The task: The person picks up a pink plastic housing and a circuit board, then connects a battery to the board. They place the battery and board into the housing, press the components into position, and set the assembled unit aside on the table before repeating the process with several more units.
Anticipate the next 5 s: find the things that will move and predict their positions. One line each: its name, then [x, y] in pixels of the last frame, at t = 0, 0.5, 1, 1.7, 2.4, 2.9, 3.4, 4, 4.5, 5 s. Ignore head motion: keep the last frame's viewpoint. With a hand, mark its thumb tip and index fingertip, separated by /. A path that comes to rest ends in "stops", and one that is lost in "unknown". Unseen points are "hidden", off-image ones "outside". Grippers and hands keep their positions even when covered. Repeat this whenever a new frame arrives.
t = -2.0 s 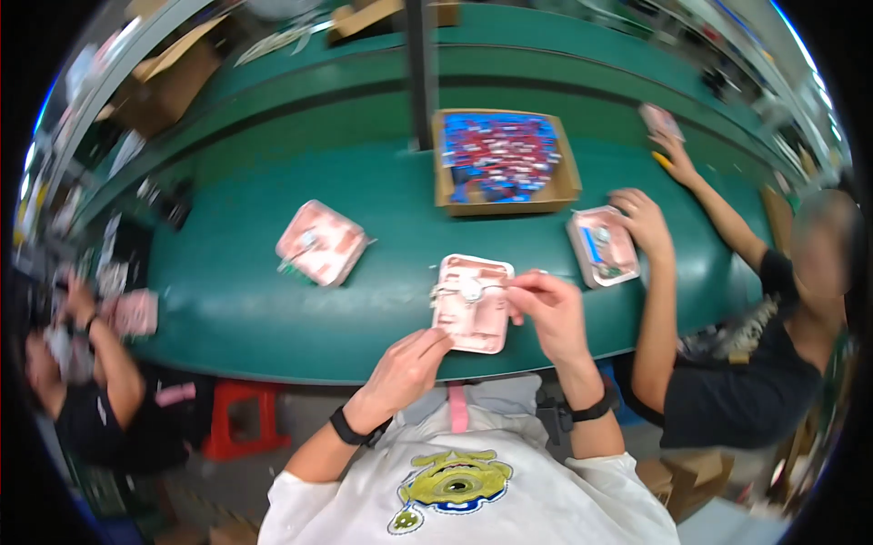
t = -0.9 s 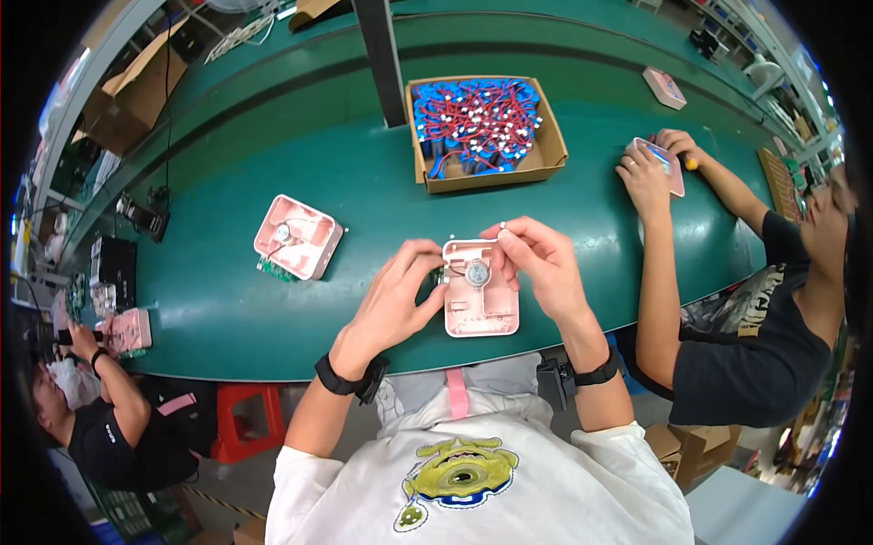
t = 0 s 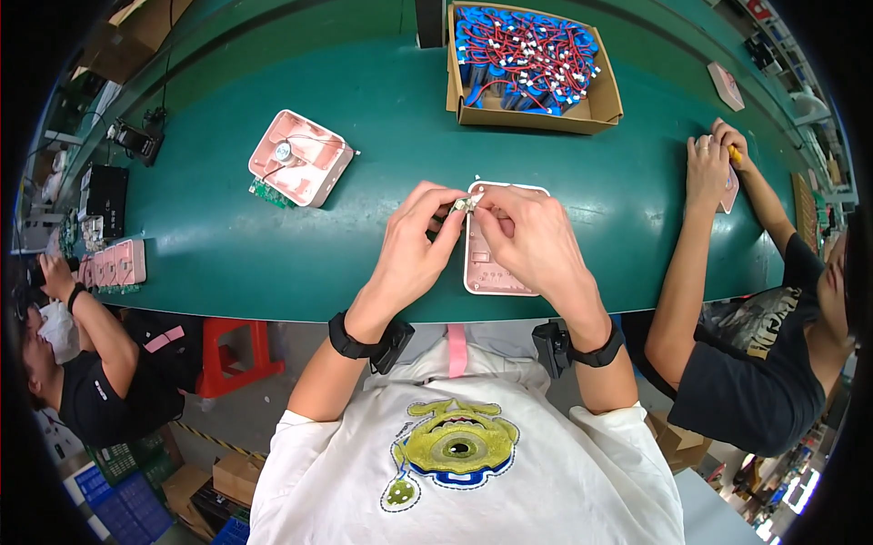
blue battery with wires: hidden hidden hidden hidden hidden [520, 97] [482, 88] [525, 162] [517, 171] [516, 204]
small green circuit board: [460, 206] [467, 204] [468, 205] [465, 211] [463, 205] [472, 184] stops
left hand: [459, 213]/[463, 196] [460, 213]/[467, 192] [460, 213]/[465, 195] [464, 218]/[463, 200] [457, 216]/[460, 196] [470, 198]/[474, 186] stops
right hand: [484, 210]/[485, 204] [485, 213]/[484, 203] [486, 210]/[483, 199] [482, 215]/[485, 212] [479, 213]/[480, 201] [520, 105]/[523, 93] [501, 66]/[500, 59] [558, 102]/[548, 90] [551, 125]/[539, 113] [498, 201]/[504, 195]

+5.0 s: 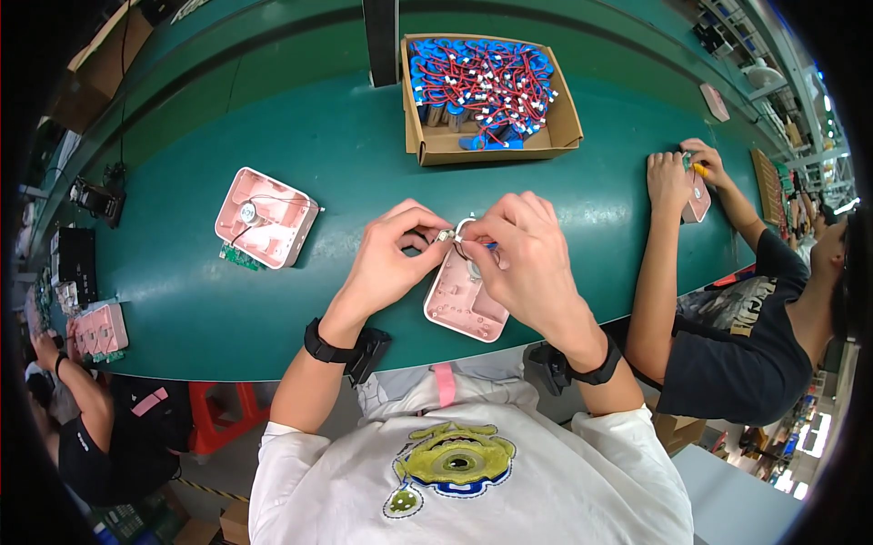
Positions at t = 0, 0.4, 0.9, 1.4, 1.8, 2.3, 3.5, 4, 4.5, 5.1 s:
pink plastic housing: [472, 283] [472, 283] [472, 283] [472, 283] [480, 289] [524, 281] [604, 242] stops
pink plastic housing: [266, 218] [266, 218] [266, 218] [266, 218] [266, 218] [266, 218] [394, 280] [440, 274] stops
blue battery with wires: [491, 248] [487, 250] [487, 249] [507, 231] [513, 237] [508, 238] [594, 206] stops
small green circuit board: [445, 236] [446, 234] [451, 239] [442, 223] [467, 274] hidden [605, 268] stops
small green circuit board: [239, 258] [239, 258] [239, 258] [239, 258] [239, 258] [239, 258] [351, 267] [376, 246] [402, 233] [407, 234]
left hand: [445, 244]/[449, 228] [446, 240]/[449, 224] [448, 245]/[456, 225] [449, 234]/[443, 219] [466, 296]/[452, 270] [434, 323]/[435, 278] [367, 328]/[372, 312] [382, 254]/[381, 243] [409, 242]/[405, 231] [412, 247]/[408, 232]
right hand: [471, 242]/[476, 236] [466, 241]/[471, 239] [469, 242]/[472, 234] [503, 235]/[498, 218] [524, 251]/[507, 222] [510, 280]/[543, 214] [425, 286]/[409, 277] [439, 221]/[423, 222] [468, 201]/[455, 220] [464, 216]/[452, 234]

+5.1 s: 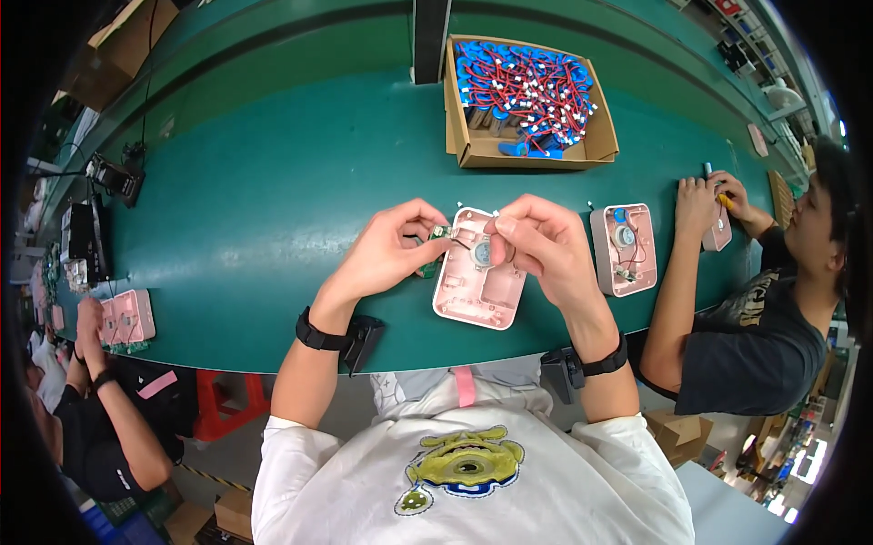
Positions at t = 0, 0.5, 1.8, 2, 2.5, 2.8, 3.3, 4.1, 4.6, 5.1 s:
blue battery with wires: hidden hidden hidden hidden hidden hidden hidden [547, 150] [526, 204] [495, 222]
small green circuit board: [439, 233] [446, 242] stops
right hand: [504, 219]/[490, 236] [466, 253]/[472, 254] [470, 252]/[475, 253] [470, 250]/[473, 252] [472, 249]/[476, 248] [473, 248]/[474, 244] [514, 194]/[519, 189] [571, 131]/[559, 122] [551, 169]/[535, 163] [523, 183]/[511, 179]

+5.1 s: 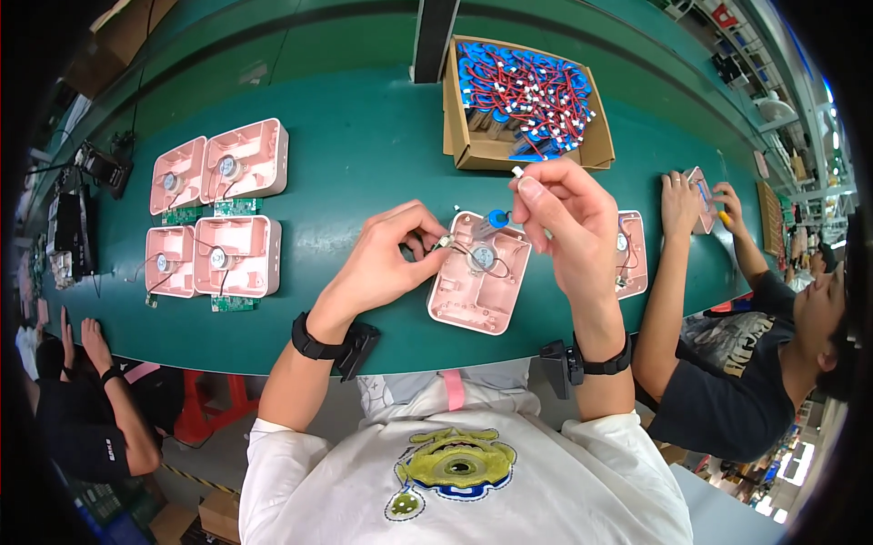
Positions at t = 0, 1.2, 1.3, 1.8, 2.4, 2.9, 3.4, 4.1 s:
pink plastic housing: [480, 274] [480, 274] [480, 274] [480, 274] [498, 263] [579, 252] [586, 241] [625, 282]
pink plastic housing: [236, 256] [236, 256] [236, 256] [236, 256] [236, 256] [236, 256] [258, 231] [267, 301]
pink plastic housing: [244, 161] [244, 161] [244, 161] [244, 161] [244, 161] [244, 161] [259, 148] [281, 166]
pink plastic housing: [177, 176] [177, 176] [177, 176] [177, 176] [177, 176] [177, 176] [182, 173] [170, 199]
pink plastic housing: [170, 260] [170, 260] [170, 260] [170, 260] [170, 260] [170, 260] [176, 243] [185, 285]
blue battery with wires: [494, 221] hidden hidden hidden [460, 251] [557, 220] [567, 214] [596, 254]
small green circuit board: [443, 243] [446, 240] [446, 241] [443, 237] [482, 297] hidden hidden hidden
small green circuit board: [233, 304] [233, 304] [233, 304] [233, 304] [233, 304] [233, 304] [251, 281] [271, 365]
left hand: [444, 256]/[438, 240] [443, 252]/[445, 236] [443, 252]/[445, 236] [441, 251]/[442, 233] [454, 297]/[453, 278] [199, 233]/[188, 207] [230, 205]/[230, 182] [242, 249]/[246, 211]
right hand: [522, 183]/[511, 179] [466, 253]/[464, 248] [466, 252]/[464, 249] [460, 251]/[465, 233] [475, 312]/[520, 241] [561, 276]/[592, 240] [574, 255]/[595, 226] [312, 383]/[284, 346]

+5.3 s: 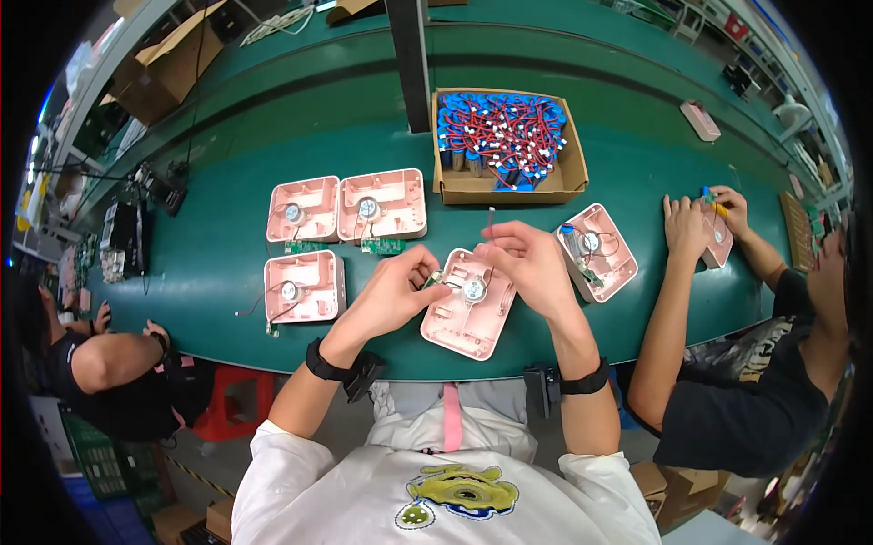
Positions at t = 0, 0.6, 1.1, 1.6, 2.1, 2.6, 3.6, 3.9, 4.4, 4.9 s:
blue battery with wires: hidden hidden hidden hidden hidden hidden [499, 189] [494, 186] [513, 185] [509, 223]
small green circuit board: [436, 278] [443, 275] [447, 274] [449, 270] [454, 279] [455, 280] [451, 275] stops
left hand: [448, 292]/[432, 278] [448, 285]/[437, 271] [447, 281]/[440, 271] [448, 277]/[446, 263] [448, 285]/[453, 268] stops
right hand: [487, 241]/[487, 235] [491, 238]/[468, 238] [460, 280]/[447, 287] [468, 282]/[475, 285] [472, 285]/[475, 285] [473, 285]/[474, 282] [487, 250]/[490, 246] [503, 182]/[512, 178] [546, 181]/[547, 170] [547, 211]/[537, 190]

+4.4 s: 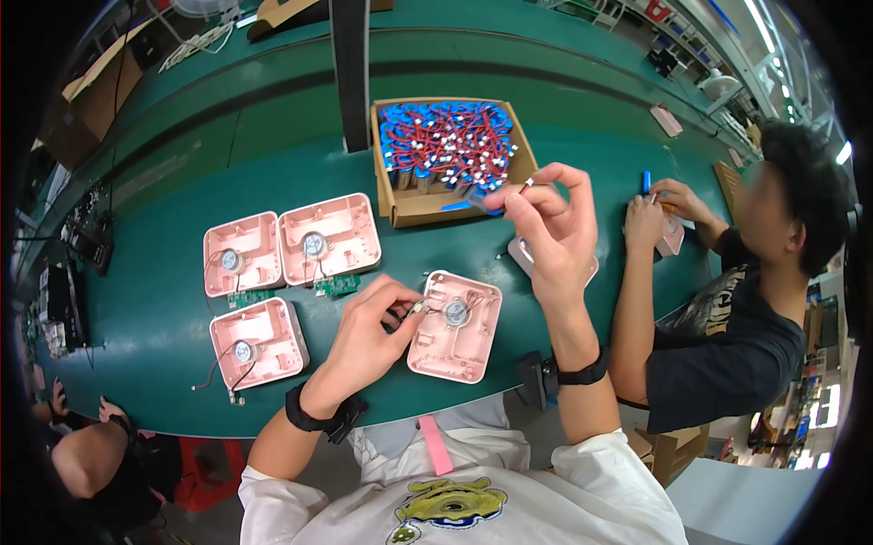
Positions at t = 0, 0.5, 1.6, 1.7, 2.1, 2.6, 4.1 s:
blue battery with wires: [480, 202] [483, 246] [467, 302] [463, 307] [460, 310] hidden hidden
right hand: [515, 192]/[514, 179] [523, 226]/[508, 203] [452, 302]/[453, 297] [446, 307]/[452, 301] [442, 310]/[448, 309] [440, 309]/[443, 307] [455, 308]/[447, 300]

